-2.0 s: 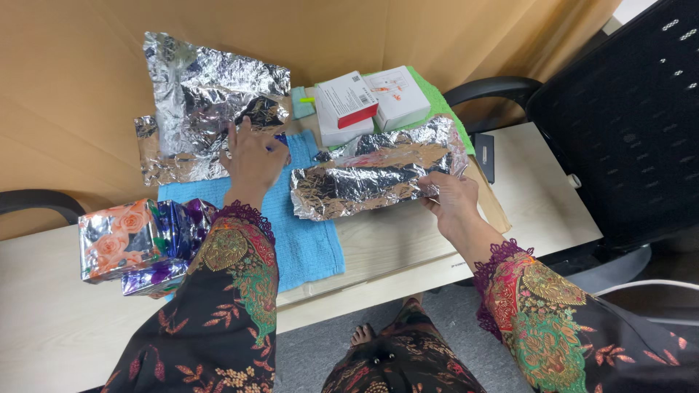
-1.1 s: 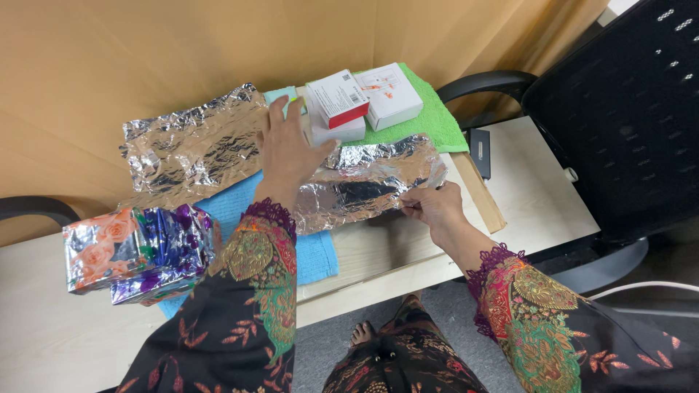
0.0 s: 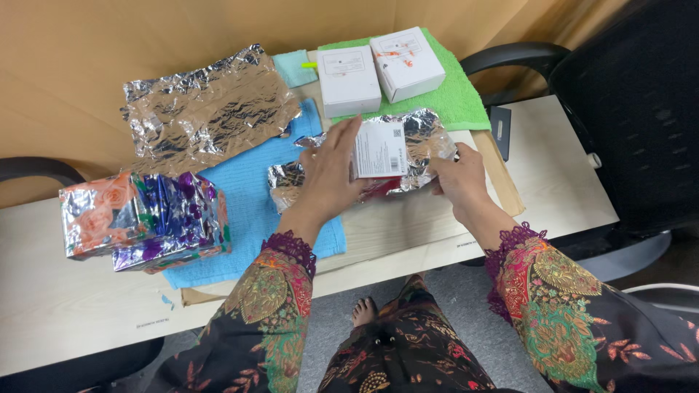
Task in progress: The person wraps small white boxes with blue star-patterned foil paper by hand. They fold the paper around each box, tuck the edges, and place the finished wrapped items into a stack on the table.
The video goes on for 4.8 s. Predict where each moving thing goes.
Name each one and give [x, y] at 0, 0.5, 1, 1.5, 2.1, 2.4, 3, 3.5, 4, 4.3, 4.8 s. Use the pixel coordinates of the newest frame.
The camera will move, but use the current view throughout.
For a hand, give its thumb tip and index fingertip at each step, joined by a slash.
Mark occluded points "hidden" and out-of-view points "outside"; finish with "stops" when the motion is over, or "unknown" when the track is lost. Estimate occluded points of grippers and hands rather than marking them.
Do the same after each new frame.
blue star-patterned foil sheet: [366, 158] [353, 166] [350, 172] [338, 173] [340, 167] [398, 145] [380, 158] stops
small white and red box: [379, 154] [380, 164] [381, 166] [371, 178] [371, 175] [376, 171] hidden hidden hidden hidden hidden
left hand: [369, 188]/[356, 117] [376, 212]/[330, 154] [379, 221]/[332, 173] [353, 202]/[286, 178] [314, 184]/[307, 191] [355, 166]/[347, 171] [422, 196]/[397, 180] [414, 201]/[392, 184] [410, 209]/[396, 182] [409, 211]/[396, 182] [406, 215]/[395, 180]
right hand: [431, 165]/[434, 157] [422, 159]/[443, 127] [407, 184]/[389, 151] [391, 204]/[387, 147] [387, 195]/[395, 152] [390, 200]/[396, 153] [420, 174]/[420, 139] [416, 184]/[396, 168] [434, 172]/[446, 169] [431, 159]/[435, 162] [422, 155]/[426, 155]

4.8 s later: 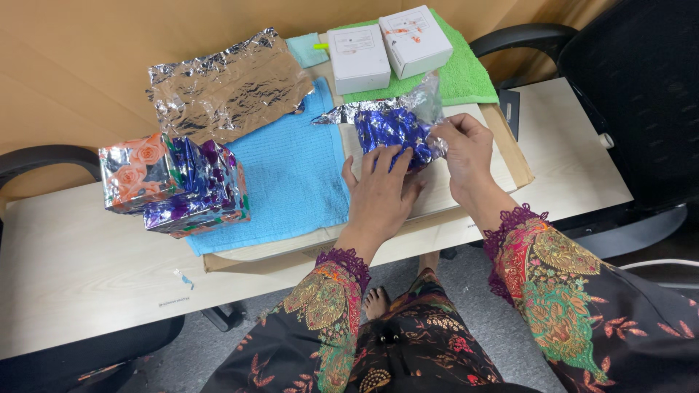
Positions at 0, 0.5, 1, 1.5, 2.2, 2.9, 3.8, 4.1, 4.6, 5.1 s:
blue star-patterned foil sheet: [398, 128] [402, 125] [398, 124] [415, 116] [411, 131] [396, 134] [394, 125] [390, 131] stops
left hand: [419, 187]/[408, 152] [430, 193]/[417, 144] [427, 194]/[425, 148] [443, 184]/[427, 133] [415, 172]/[405, 128] [413, 175]/[398, 135] [417, 164]/[381, 118] [395, 179]/[379, 126] [394, 172]/[382, 149] [398, 162]/[389, 156]
right hand: [435, 127]/[439, 128] [455, 134]/[461, 133] [432, 133]/[440, 131] [455, 133]/[463, 131] [443, 131]/[450, 131] [411, 144]/[416, 139] [401, 156]/[401, 148] [403, 168]/[394, 156] [414, 144]/[415, 135] [412, 141]/[407, 137]

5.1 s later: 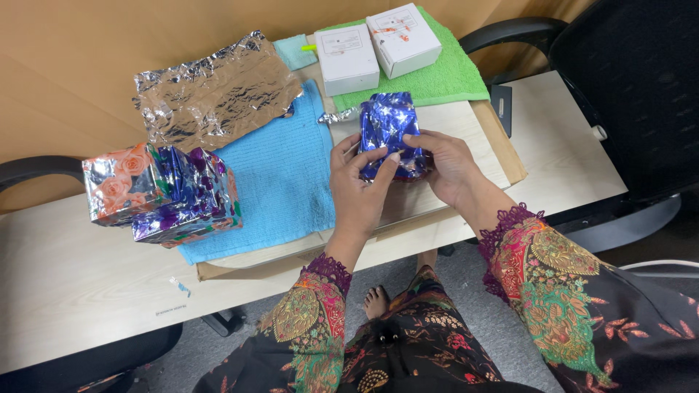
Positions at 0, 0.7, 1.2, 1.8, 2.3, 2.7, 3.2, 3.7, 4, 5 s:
blue star-patterned foil sheet: [389, 132] [416, 130] [415, 104] [397, 127] [389, 151] stops
left hand: [396, 160]/[388, 154] [354, 97]/[360, 95] [392, 119]/[356, 97] [385, 142]/[348, 113] [373, 148]/[340, 130] [373, 159]/[337, 133] [364, 151]/[355, 165] [364, 143]/[353, 163] [365, 143]/[352, 161] [373, 154]/[348, 151]
right hand: [410, 138]/[405, 134] [435, 148]/[427, 121] [428, 124]/[420, 103] [425, 120]/[437, 88] [413, 152]/[415, 146] [408, 141]/[414, 142] [409, 141]/[417, 148] [411, 145]/[417, 137] [410, 145]/[411, 146] [430, 159]/[424, 159]

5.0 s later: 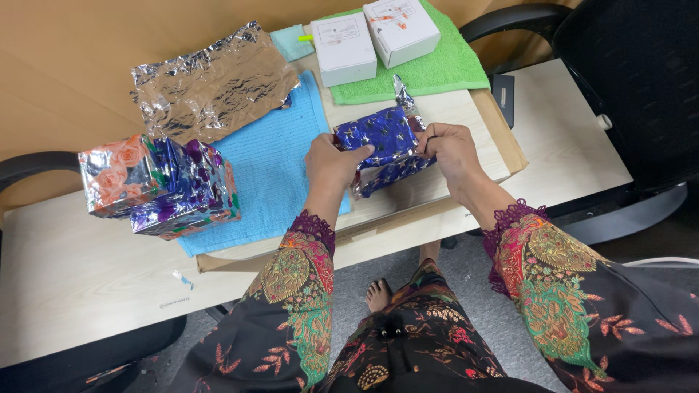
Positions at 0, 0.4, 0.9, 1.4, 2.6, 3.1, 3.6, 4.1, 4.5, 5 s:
blue star-patterned foil sheet: [383, 144] [386, 142] [393, 140] [385, 144] [387, 143] [379, 141] [388, 130] [396, 141] stops
left hand: [370, 148]/[345, 145] [370, 149]/[347, 116] [368, 158]/[383, 152] [389, 172]/[374, 143] [361, 138]/[351, 126] [356, 133]/[352, 125] [383, 150]/[385, 120] [389, 149]/[387, 135] stops
right hand: [429, 152]/[422, 152] [429, 147]/[424, 149] [420, 125]/[420, 130] [411, 120]/[406, 113] [419, 122]/[418, 113] [387, 163]/[381, 136] [392, 167]/[382, 135] [412, 133]/[409, 117] [406, 126]/[418, 95] [405, 126]/[402, 110]

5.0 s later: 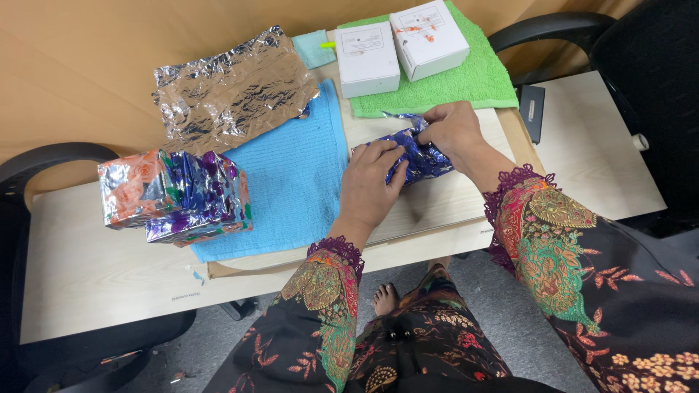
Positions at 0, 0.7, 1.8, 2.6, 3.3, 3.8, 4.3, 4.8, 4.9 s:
blue star-patterned foil sheet: [408, 153] [410, 152] [408, 154] [406, 156] [411, 159] [404, 166] [406, 166] stops
left hand: [404, 165]/[402, 150] [403, 166]/[401, 151] [403, 166]/[400, 151] [404, 166]/[402, 153] [404, 166]/[411, 120] [402, 168]/[410, 137] stops
right hand: [419, 140]/[417, 123] [425, 133]/[425, 131] [417, 139]/[421, 120] [420, 142]/[417, 136] [429, 145]/[413, 139] [445, 140]/[431, 134] [442, 153]/[450, 158] [465, 151]/[466, 148] [458, 156]/[458, 147]

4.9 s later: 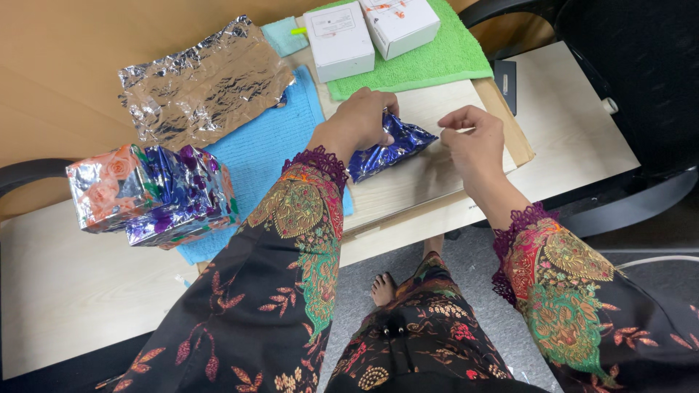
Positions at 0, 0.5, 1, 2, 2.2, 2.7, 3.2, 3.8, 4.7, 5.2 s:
right hand: [441, 133]/[440, 124] [425, 146]/[420, 129] [423, 147]/[418, 137] [416, 137]/[426, 119] [415, 135]/[416, 123] [410, 124]/[403, 125] [420, 129]/[426, 114] [410, 130]/[423, 115] [410, 115]/[418, 117] [404, 139]/[414, 116]

